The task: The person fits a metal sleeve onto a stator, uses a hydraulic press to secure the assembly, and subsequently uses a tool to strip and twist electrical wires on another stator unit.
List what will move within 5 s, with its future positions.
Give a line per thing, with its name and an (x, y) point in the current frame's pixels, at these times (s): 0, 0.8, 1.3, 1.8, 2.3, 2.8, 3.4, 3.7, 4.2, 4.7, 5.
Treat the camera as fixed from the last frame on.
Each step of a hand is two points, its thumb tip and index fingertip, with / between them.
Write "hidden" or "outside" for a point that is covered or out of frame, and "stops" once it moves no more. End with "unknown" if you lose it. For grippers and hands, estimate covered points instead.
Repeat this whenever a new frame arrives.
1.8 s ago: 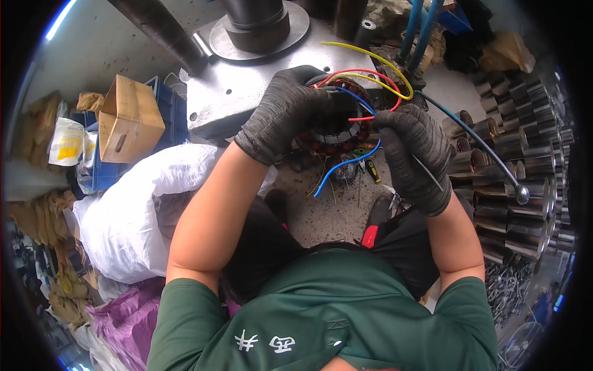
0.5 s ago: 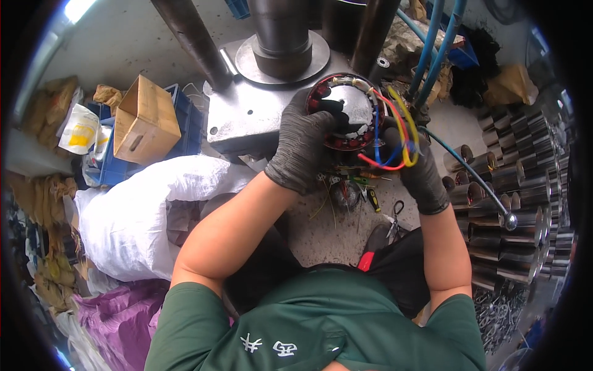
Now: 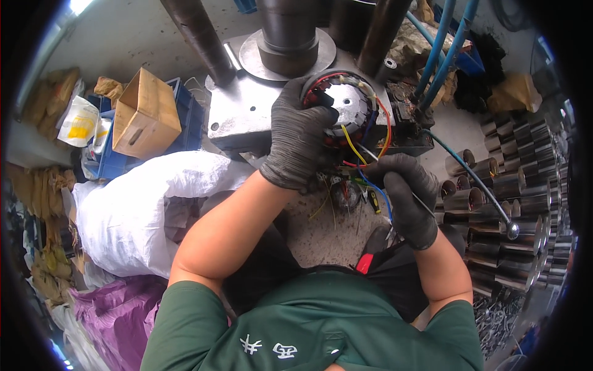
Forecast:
ring stator with colored wires: (339, 108) (339, 110) (342, 109) (340, 112) (343, 114) (340, 112) (346, 107) (370, 108) (374, 109) (361, 102) (331, 82)
thin metal pick tool: (398, 181) (399, 163) (409, 185) (413, 170) (400, 178) (411, 170) (405, 150) hidden hidden hidden (387, 90)
left hand: (326, 114)/(330, 80) (323, 118)/(329, 101) (330, 117)/(333, 83) (332, 118)/(334, 88) (334, 122)/(337, 93) (335, 121)/(334, 89) (336, 123)/(332, 79) (379, 159)/(334, 64) (376, 148)/(364, 68) (368, 144)/(349, 118) (322, 84)/(333, 81)
right hand: (390, 176)/(380, 168) (399, 164)/(391, 154) (393, 166)/(387, 157) (409, 166)/(401, 159) (387, 162)/(384, 154) (405, 167)/(397, 156) (381, 140)/(384, 113) (384, 142)/(379, 118) (385, 137)/(381, 110) (419, 122)/(400, 103) (386, 104)/(385, 94)

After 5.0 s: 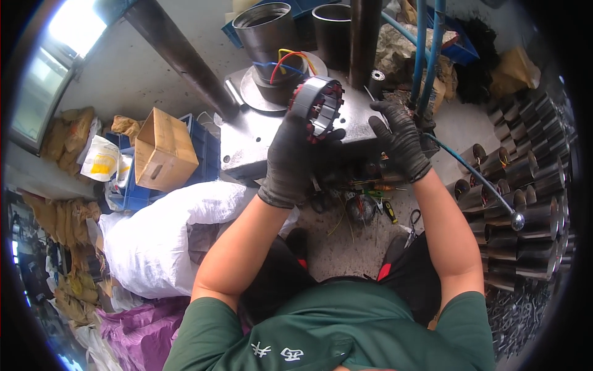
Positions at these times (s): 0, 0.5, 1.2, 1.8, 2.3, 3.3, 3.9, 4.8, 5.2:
ring stator with colored wires: (317, 109) (306, 108) (322, 113) (405, 134) (389, 150) (410, 147) (391, 146) (308, 103) (301, 99)
thin metal pick tool: (376, 103) (373, 101) (370, 104) (370, 104) (370, 104) (370, 104) (370, 104) (382, 111) (416, 146)
left hand: (306, 113)/(321, 106) (255, 110)/(322, 97) (279, 108)/(333, 99) (359, 149)/(363, 143) (368, 151)/(367, 127) (375, 187)/(372, 126) (382, 180)/(376, 150) (261, 108)/(327, 98) (252, 108)/(315, 92)
right hand: (377, 117)/(376, 107) (362, 128)/(369, 106) (373, 136)/(386, 98) (443, 132)/(406, 109) (431, 134)/(390, 122) (448, 128)/(400, 117) (432, 115)/(385, 119) (393, 119)/(381, 115) (438, 160)/(424, 132)

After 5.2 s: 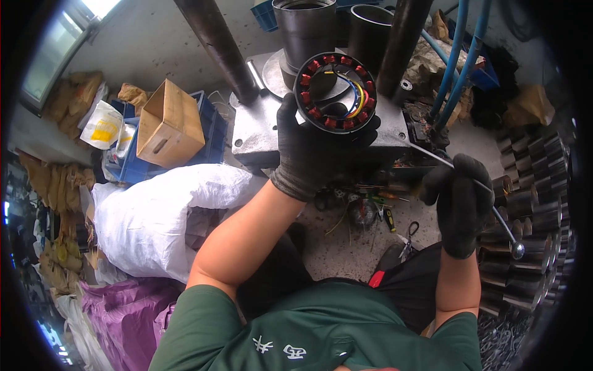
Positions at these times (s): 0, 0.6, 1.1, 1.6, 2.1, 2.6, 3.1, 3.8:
ring stator with colored wires: (335, 94) (367, 112) (386, 124) (376, 121) (354, 107) (330, 17) outside outside
thin metal pick tool: (451, 165) (422, 206) (413, 202) (465, 166) (417, 129) (392, 115) stops
left hand: (285, 92)/(348, 89) (312, 97)/(363, 86) (372, 136)/(382, 103) (370, 137)/(368, 101) (357, 134)/(340, 119) (332, 52)/(315, 33) (316, 5)/(295, 2) (306, 10)/outside
right hand: (464, 182)/(457, 153) (403, 202)/(403, 189) (390, 191)/(393, 174) (468, 162)/(455, 150) (393, 123)/(393, 113) (375, 145)/(393, 116) (379, 156)/(394, 128) (391, 153)/(398, 138)

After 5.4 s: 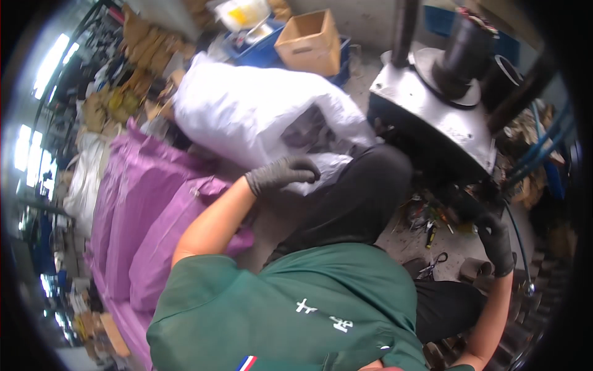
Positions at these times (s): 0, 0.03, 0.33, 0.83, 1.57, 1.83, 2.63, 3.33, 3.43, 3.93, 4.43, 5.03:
shiny steel sleeve: hidden hidden hidden (247, 215) (256, 167) (388, 114) (454, 187) (438, 195) (439, 196) (478, 198) (469, 200) (429, 211)
grey plastic wrapper: hidden hidden hidden (246, 215) (258, 168) (382, 111) (452, 184) (436, 190) (436, 192) (474, 189) (466, 191) (454, 197)
left hand: (309, 173)/(313, 171) (306, 186)/(309, 185) (267, 211)/(263, 209) (240, 219)/(233, 217) (235, 149)/(251, 142) (361, 67)/(375, 63) (442, 144)/(450, 159) (407, 171)/(419, 170) (411, 172)/(423, 168) (443, 158)/(436, 154) (453, 174)/(458, 157) (454, 159)/(453, 162)
right hand: (478, 219)/(476, 213) (477, 227)/(475, 222) (469, 245)/(466, 240) (481, 240)/(478, 238) (467, 229)/(466, 215) (491, 196)/(473, 174) (460, 204)/(459, 191) (469, 201)/(459, 197) (468, 202)/(457, 197) (493, 222)/(487, 212) (491, 221)/(482, 207) (475, 217)/(463, 194)

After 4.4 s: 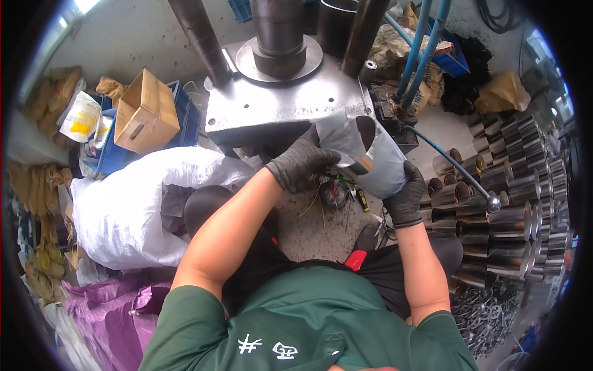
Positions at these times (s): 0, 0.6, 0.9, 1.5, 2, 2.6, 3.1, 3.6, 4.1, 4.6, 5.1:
shiny steel sleeve: (372, 158) (335, 201) (317, 222) (323, 221) (329, 220) (329, 220) (329, 220) (329, 220) (334, 216) (324, 205) (374, 224)
grey plastic wrapper: (363, 154) (353, 169) (324, 194) (313, 188) (339, 163) (258, 121) hidden hidden hidden hidden hidden
white woven sack: (141, 204) (141, 204) (141, 204) (141, 204) (141, 204) (141, 204) (148, 203) (136, 198) (151, 204) (145, 202) (148, 192)
left hand: (338, 151)/(334, 128) (331, 132)/(333, 134) (321, 157)/(324, 150) (298, 161)/(304, 155) (338, 165)/(342, 157) (270, 129)/(272, 114) (170, 177)/(165, 170) (123, 186)/(117, 184) (149, 192)/(144, 193) (163, 197)/(160, 192) (341, 212)/(353, 158)
right hand: (408, 161)/(390, 154) (386, 176)/(361, 159) (313, 230)/(312, 218) (326, 222)/(319, 211) (347, 169)/(348, 152) (377, 153)/(374, 136) (357, 175)/(355, 169) (366, 210)/(366, 204) (348, 212)/(351, 217) (342, 207)/(341, 203) (383, 188)/(388, 160)

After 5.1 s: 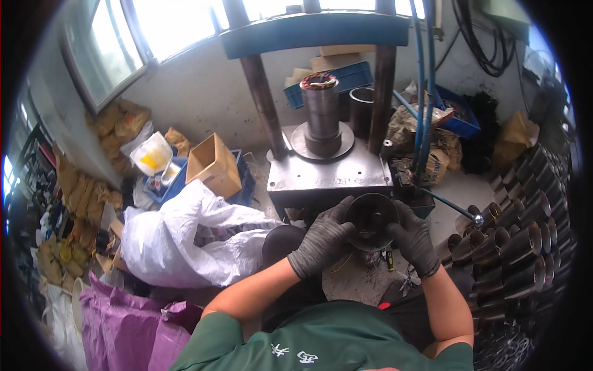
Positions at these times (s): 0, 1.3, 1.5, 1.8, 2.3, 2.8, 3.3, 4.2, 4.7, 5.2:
shiny steel sleeve: (372, 222) (301, 70) (310, 65) (314, 61) (318, 64) stops
blue press lever with ball knob: (452, 204) (444, 167) (444, 168) (444, 174) (444, 180) (449, 197) (449, 220) (444, 222) (446, 217) (449, 183)
left hand: (361, 235)/(370, 204) (284, 61)/(276, 63) (293, 48)/(288, 53) (306, 44)/(297, 49) (309, 47)/(299, 52) (314, 108)/(301, 102) (330, 149)/(320, 133) (329, 148)/(314, 132) stops
right hand: (393, 227)/(396, 207) (470, 139)/(474, 127) (470, 140)/(472, 131) (470, 138)/(469, 137) (463, 141)/(466, 140) (460, 193)/(461, 166) (458, 263)/(458, 259) (450, 258)/(454, 256) (459, 253)/(455, 250) (468, 151)/(472, 124)

